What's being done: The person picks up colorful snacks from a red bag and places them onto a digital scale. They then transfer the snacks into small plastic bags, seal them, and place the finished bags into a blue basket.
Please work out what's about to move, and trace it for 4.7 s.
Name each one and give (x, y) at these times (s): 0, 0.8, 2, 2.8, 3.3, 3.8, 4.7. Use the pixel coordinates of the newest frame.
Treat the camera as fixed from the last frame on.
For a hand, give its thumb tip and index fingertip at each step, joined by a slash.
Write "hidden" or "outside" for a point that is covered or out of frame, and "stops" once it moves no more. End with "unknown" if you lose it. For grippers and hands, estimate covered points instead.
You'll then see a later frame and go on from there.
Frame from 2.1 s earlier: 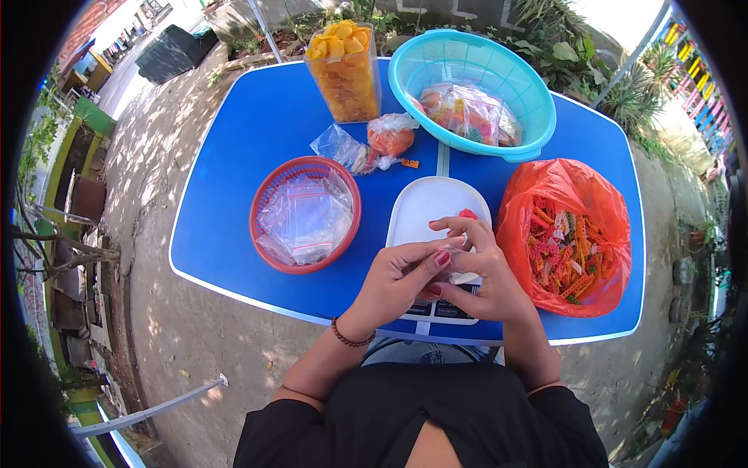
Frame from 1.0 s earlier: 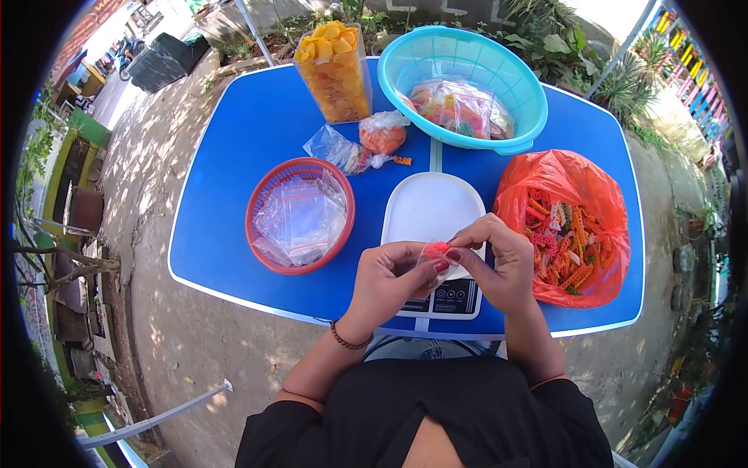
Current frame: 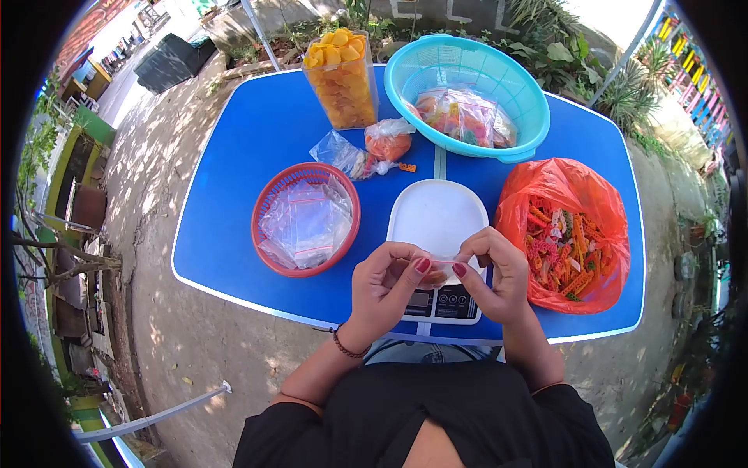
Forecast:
small clear zip bag with pink and orange snacks: (439, 271) (438, 281) (476, 208) (475, 124) (484, 122) stops
small empty clear zip bag: hidden hidden hidden hidden (305, 220) (297, 228) (513, 279)
left hand: (423, 265)/(425, 257) (434, 276)/(430, 273) (459, 238)/(452, 217) (476, 143)/(474, 129) (289, 234)/(285, 220) (284, 238)/(296, 232) (517, 259)/(526, 257)
right hand: (459, 268)/(464, 262) (448, 276)/(452, 273) (493, 229)/(502, 220) (496, 138)/(488, 123) (332, 218)/(320, 208) (319, 203)/(312, 196) (539, 276)/(552, 266)

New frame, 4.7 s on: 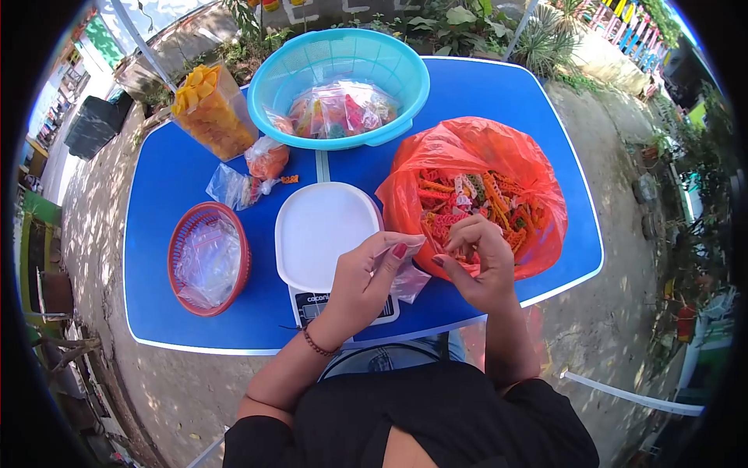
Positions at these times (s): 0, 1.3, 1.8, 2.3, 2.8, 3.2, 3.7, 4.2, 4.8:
small empty clear zip bag: (404, 269) (452, 294) (452, 293) (442, 291) (442, 293) (446, 298) (451, 307) (458, 297) (453, 266)
left hand: (400, 248)/(416, 242) (446, 299)/(450, 290) (446, 296)/(447, 290) (435, 293)/(433, 290) (435, 294)/(435, 291) (437, 300)/(438, 295) (442, 310)/(445, 305) (452, 300)/(451, 295) (446, 266)/(441, 262)
right hand: (441, 257)/(448, 243) (454, 251)/(448, 235) (490, 234)/(487, 222) (490, 247)/(487, 231) (487, 228)/(485, 207) (457, 242)/(445, 217) (504, 250)/(500, 239) (480, 225)/(465, 203) (482, 244)/(471, 234)

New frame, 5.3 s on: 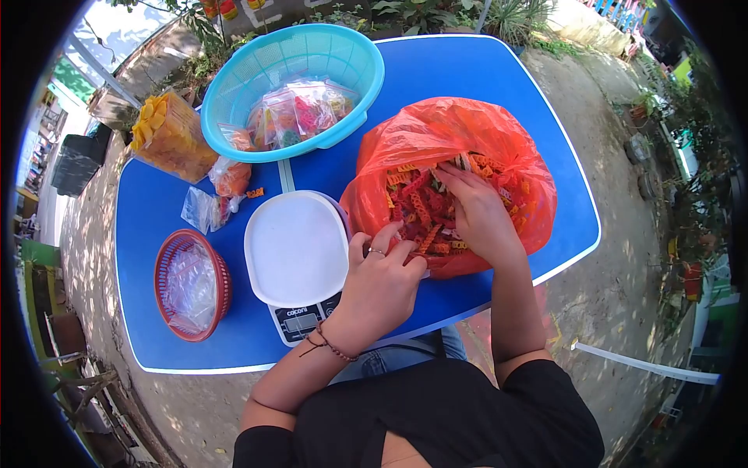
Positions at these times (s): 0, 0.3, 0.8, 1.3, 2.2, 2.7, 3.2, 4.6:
small empty clear zip bag: (424, 273) (425, 273) (428, 264) (406, 262) (403, 269) (404, 273) (414, 294) (381, 230)
red plastic bag of colorful snacks: (451, 187) (451, 187) (451, 187) (451, 187) (451, 187) (451, 187) (458, 194) (436, 181)
left hand: (415, 275)/(413, 272) (417, 276)/(415, 270) (418, 265)/(417, 261) (395, 263)/(397, 260) (393, 269)/(397, 267) (395, 272)/(396, 270) (401, 293)/(406, 297) (372, 231)/(373, 233)
right hand: (460, 197)/(441, 171) (467, 188)/(450, 159) (453, 248)/(438, 226) (484, 225)/(474, 216) (482, 221)/(468, 213) (417, 247)/(405, 241) (480, 213)/(470, 209) (484, 214)/(492, 184)

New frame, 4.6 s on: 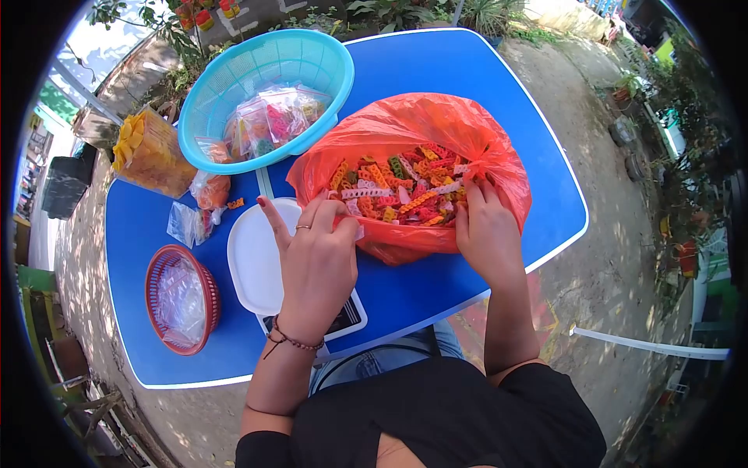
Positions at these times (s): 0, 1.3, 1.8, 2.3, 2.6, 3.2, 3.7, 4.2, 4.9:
small empty clear zip bag: (358, 232) (440, 244) (430, 253) (355, 259) (243, 293) (274, 283) (447, 267) (437, 278) (435, 278)
white wheel-shaped snack: hidden hidden hidden (434, 201) (314, 258) (264, 252) stops
left hand: (349, 233)/(351, 235) (430, 245)/(428, 240) (423, 254)/(422, 254) (362, 245)/(369, 231) (227, 278)/(242, 267) (267, 271)/(280, 255) (443, 268)/(437, 263) (435, 280)/(428, 275) (433, 280)/(426, 275)
right hand: (463, 208)/(470, 177) (476, 198)/(475, 175) (475, 200)/(471, 184) (442, 203)/(444, 192) (317, 260)/(311, 247) (322, 255)/(305, 244) (480, 205)/(467, 189) (462, 198)/(454, 179) (475, 197)/(466, 183)

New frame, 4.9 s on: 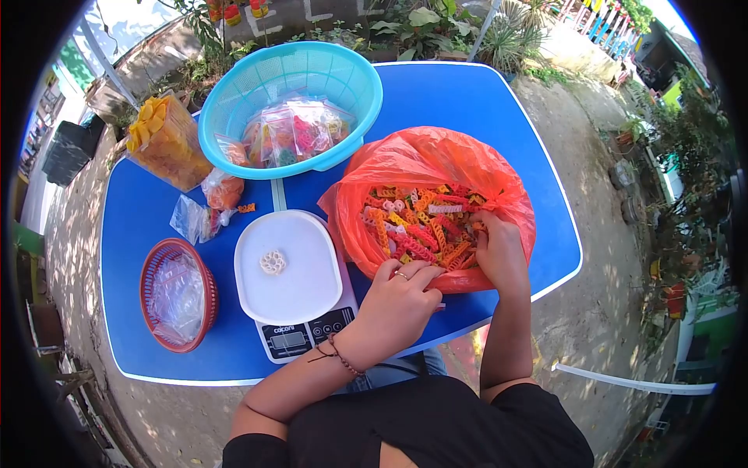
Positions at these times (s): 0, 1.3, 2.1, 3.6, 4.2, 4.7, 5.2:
small empty clear zip bag: (438, 305) (435, 293) (242, 327) (456, 324) (456, 267) hidden hidden
round orange lattice snack: hidden (465, 230) (291, 280) stops
left hand: (437, 307)/(430, 302) (430, 296)/(430, 289) (235, 311)/(242, 294) (448, 327)/(455, 324) (448, 274)/(448, 269) (426, 268)/(424, 262) (426, 263)/(426, 256)
right hand: (482, 232)/(475, 218) (464, 232)/(463, 220) (286, 272)/(282, 267) (433, 233)/(422, 207) (453, 228)/(443, 218) (485, 218)/(474, 202) (469, 234)/(469, 219)

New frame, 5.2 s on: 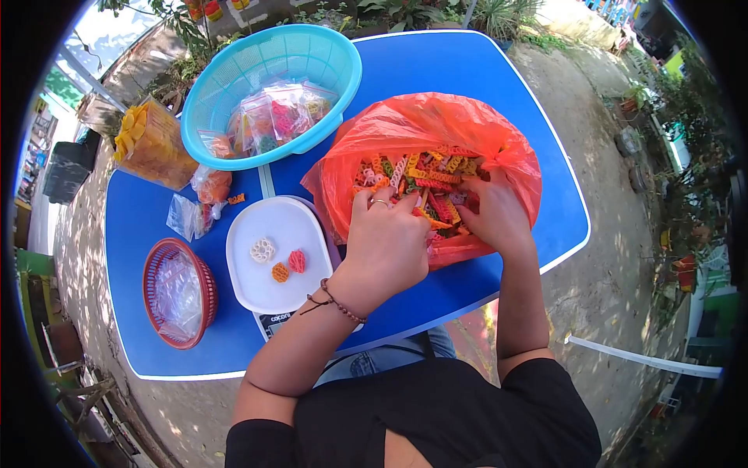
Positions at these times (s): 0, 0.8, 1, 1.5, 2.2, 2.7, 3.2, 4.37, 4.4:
small empty clear zip bag: hidden (332, 275) (309, 268) (221, 283) (209, 231) (199, 235) stops
beige wheel-shaped snack: hidden (452, 191) (418, 183) (255, 244) (247, 268) (247, 268) (247, 268) (256, 263) (255, 261)
left hand: (418, 240)/(418, 233) (315, 245)/(338, 239) (295, 241)/(315, 233) (211, 270)/(220, 252) (197, 224)/(210, 209) (187, 239)/(199, 223) stops
right hand: (465, 207)/(464, 190) (458, 190)/(464, 186) (433, 188)/(430, 176) (260, 247)/(250, 237) (280, 229)/(269, 224) (293, 239)/(272, 232) (293, 240)/(287, 223) (274, 264)/(260, 255) (274, 261)/(261, 252)

